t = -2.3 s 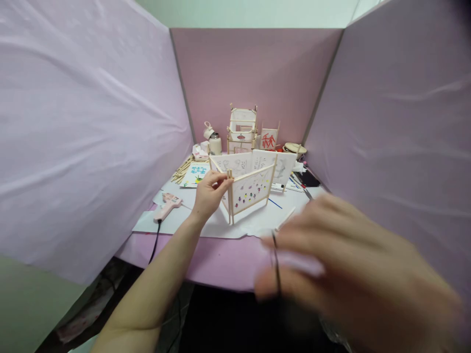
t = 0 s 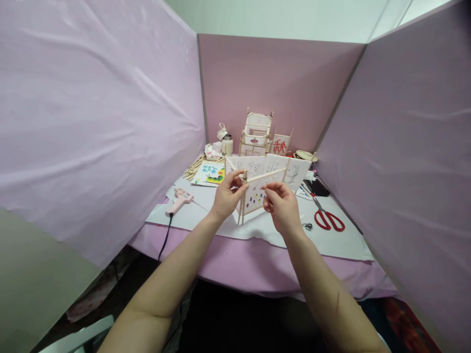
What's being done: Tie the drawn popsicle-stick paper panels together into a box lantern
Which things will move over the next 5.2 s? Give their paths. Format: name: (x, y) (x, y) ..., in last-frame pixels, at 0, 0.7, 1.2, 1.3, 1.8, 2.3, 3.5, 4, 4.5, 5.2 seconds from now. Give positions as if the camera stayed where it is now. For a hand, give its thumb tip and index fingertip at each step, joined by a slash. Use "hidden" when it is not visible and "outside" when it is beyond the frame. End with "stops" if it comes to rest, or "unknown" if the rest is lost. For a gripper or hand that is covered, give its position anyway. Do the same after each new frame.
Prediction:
paper-panel box lantern with stick frame: (259, 186) (260, 184) (259, 184) (259, 183) (258, 183) (256, 181) (247, 181) (248, 180) (249, 177) (253, 177)
black rubber band: (245, 179) (246, 179) (244, 179) (244, 179) (240, 176) (224, 174) (221, 164) hidden hidden hidden
left hand: (248, 186)/(245, 174) (246, 205)/(236, 196) (244, 219)/(241, 225) (244, 219)/(241, 226) (244, 217)/(241, 223) (231, 212)/(228, 218) (221, 197)/(220, 192) (267, 179)/(271, 180) (265, 181)/(267, 179) (265, 179)/(263, 182)
right hand: (264, 188)/(267, 186) (257, 193)/(249, 178) (266, 206)/(260, 193) (279, 213)/(274, 203) (323, 229)/(319, 227) (302, 188)/(305, 178) (264, 211)/(264, 214) (267, 209)/(265, 210) (262, 207)/(257, 207) (313, 225)/(308, 226)

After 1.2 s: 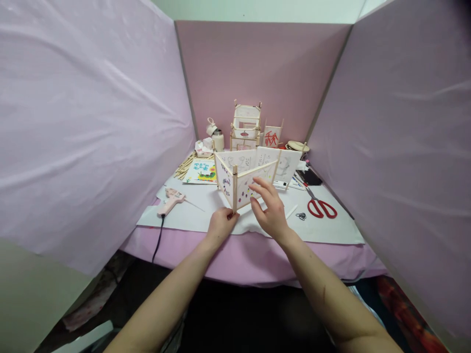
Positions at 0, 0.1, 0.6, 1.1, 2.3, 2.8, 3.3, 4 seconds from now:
paper-panel box lantern with stick frame: (250, 177) (251, 177) (250, 177) (248, 176) (237, 176) (237, 175) (238, 171) (241, 171)
black rubber band: (235, 175) (235, 174) (230, 172) (214, 171) (209, 160) hidden hidden hidden
left hand: (238, 214)/(235, 221) (238, 214)/(235, 221) (238, 212)/(235, 219) (224, 208)/(222, 214) (212, 194)/(211, 189) (255, 172)/(260, 173) (254, 175)/(256, 172) (254, 172)/(252, 176)
right hand: (256, 199)/(249, 187) (271, 206)/(264, 196) (316, 218)/(312, 215) (294, 179)/(297, 169) (256, 205)/(257, 208) (259, 202)/(257, 203) (254, 201)/(249, 201) (306, 215)/(302, 216)

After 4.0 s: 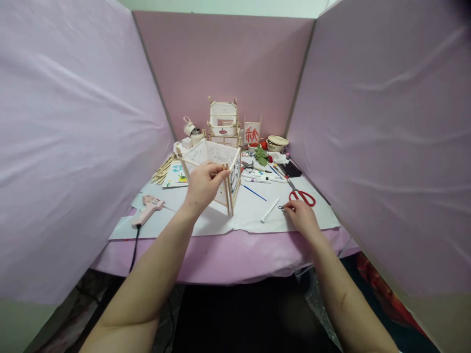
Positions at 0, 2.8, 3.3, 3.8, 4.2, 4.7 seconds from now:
paper-panel box lantern with stick frame: (214, 172) (212, 172) (211, 170) (212, 173) (206, 172) (204, 174)
black rubber band: (283, 208) hidden hidden (250, 265) (223, 162) (223, 167)

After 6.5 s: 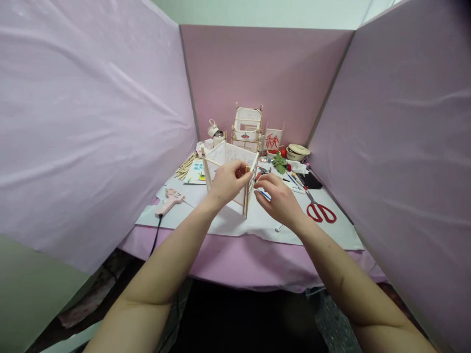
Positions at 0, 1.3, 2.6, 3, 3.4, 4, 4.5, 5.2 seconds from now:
paper-panel box lantern with stick frame: (232, 172) (234, 173) (240, 172) (239, 174) (239, 175) (240, 176) (235, 174) (239, 182)
left hand: (251, 175)/(249, 176) (243, 180)/(251, 167) (250, 175)/(252, 176) (233, 194)/(232, 192) (251, 214)/(249, 209) (246, 216)/(248, 216) (245, 214)/(247, 216) (222, 223)/(225, 222)
right hand: (258, 191)/(253, 191) (255, 191)/(245, 178) (260, 186)/(252, 180) (261, 192)/(262, 190) (253, 211)/(251, 211) (250, 212)/(246, 211) (250, 212)/(245, 208) unknown

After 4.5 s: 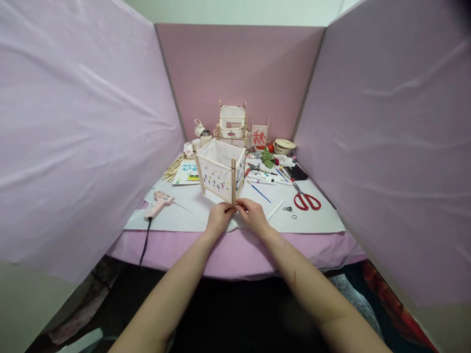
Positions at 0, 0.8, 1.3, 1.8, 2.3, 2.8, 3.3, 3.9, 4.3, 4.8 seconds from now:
paper-panel box lantern with stick frame: (222, 171) (226, 178) (225, 175) (225, 175) (223, 175) (214, 176) (231, 175) (234, 173) stops
left hand: (234, 209)/(237, 211) (212, 219)/(215, 219) (208, 208)/(207, 209) (210, 210)/(208, 206) (208, 211)/(205, 204) (199, 212)/(198, 211) (213, 207)/(212, 206) (215, 207)/(211, 195) (212, 205)/(208, 191) (215, 207)/(210, 191)

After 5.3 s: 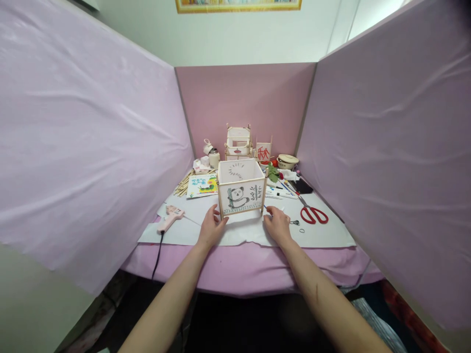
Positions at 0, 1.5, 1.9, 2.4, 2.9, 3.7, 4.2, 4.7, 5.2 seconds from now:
paper-panel box lantern with stick frame: (241, 188) (232, 188) (228, 189) (228, 190) (230, 193) hidden hidden (234, 196) (238, 189)
pruning shears: (260, 182) (260, 182) (262, 171) (294, 160) (318, 207) (298, 209) stops
bunch of white markers: (274, 190) (274, 190) (274, 190) (274, 190) (274, 190) (266, 184) (262, 171) (259, 158) (259, 155)
left hand: (226, 217)/(218, 205) (226, 215)/(221, 215) stops
right hand: (268, 216)/(266, 210) (267, 181)/(269, 176) (270, 173)/(270, 173) (299, 163)/(299, 165) (326, 209)/(326, 214) (272, 193)/(269, 187) unknown

